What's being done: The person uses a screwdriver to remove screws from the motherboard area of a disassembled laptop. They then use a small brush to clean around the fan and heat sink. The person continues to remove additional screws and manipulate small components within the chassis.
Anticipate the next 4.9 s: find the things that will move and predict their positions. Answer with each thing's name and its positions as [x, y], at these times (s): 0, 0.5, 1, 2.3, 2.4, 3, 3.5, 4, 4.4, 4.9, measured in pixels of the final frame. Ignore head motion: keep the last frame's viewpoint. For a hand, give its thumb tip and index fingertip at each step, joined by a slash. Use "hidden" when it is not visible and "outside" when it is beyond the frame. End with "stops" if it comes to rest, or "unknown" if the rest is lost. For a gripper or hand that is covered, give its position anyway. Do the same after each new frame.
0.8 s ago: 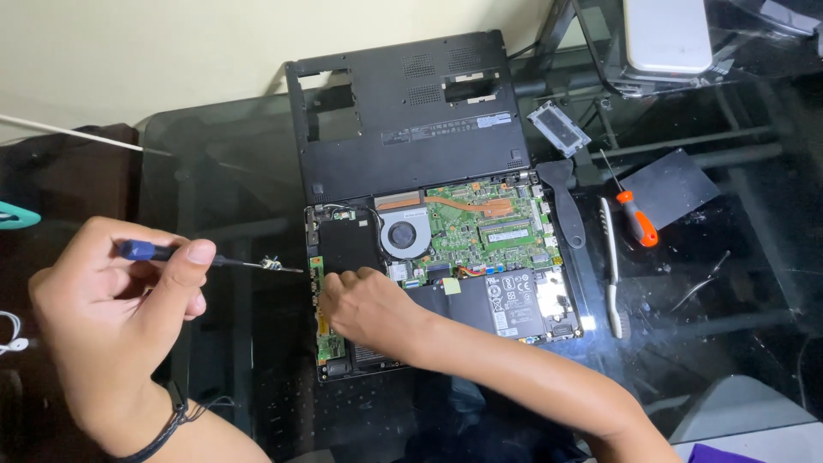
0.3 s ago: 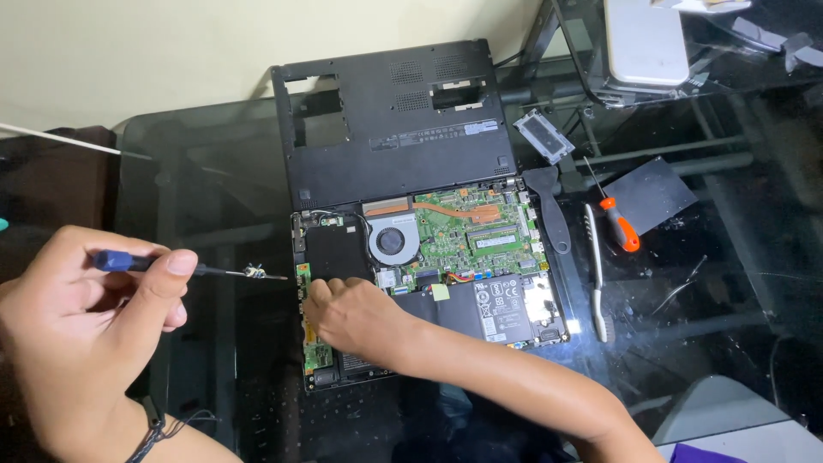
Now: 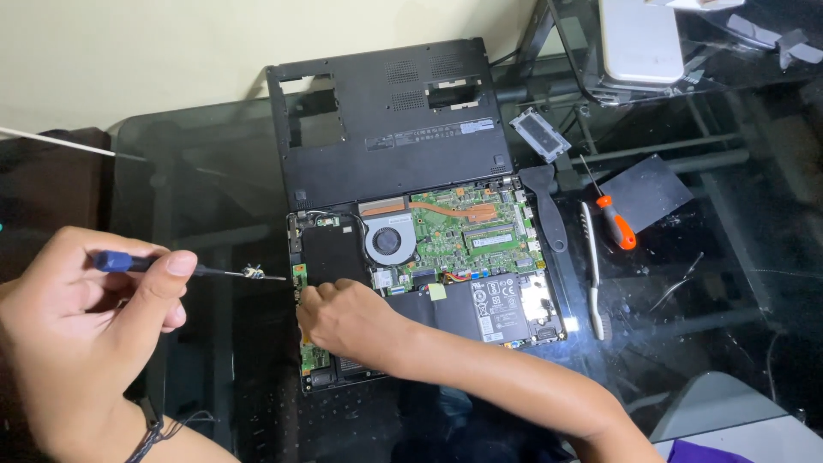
blue-capped precision screwdriver: [195, 269] [198, 265] [262, 218] [281, 207] [301, 214] [482, 227] [459, 269] [457, 274] [460, 259] [501, 222]
flat black laptop battery: [444, 318] [444, 318] [444, 318] [444, 318] [444, 318] [444, 318] [444, 318] [431, 321] [432, 313] [421, 292]
left hand: [183, 249]/[155, 259] [187, 247]/[157, 255] [220, 209]/[225, 212] [233, 208]/[248, 202] [257, 214]/[268, 204] [372, 335]/[363, 288] [387, 376]/[385, 288] [377, 323]/[389, 303] [375, 306]/[392, 283] [349, 279]/[358, 288]
right hand: [301, 325]/[322, 319] [325, 300]/[326, 309] [372, 200]/[371, 205] [378, 223]/[361, 203] [375, 244]/[361, 197] [463, 246]/[458, 234] [459, 285]/[449, 272] [455, 293]/[451, 277] [449, 278]/[452, 282] [483, 247]/[479, 252]

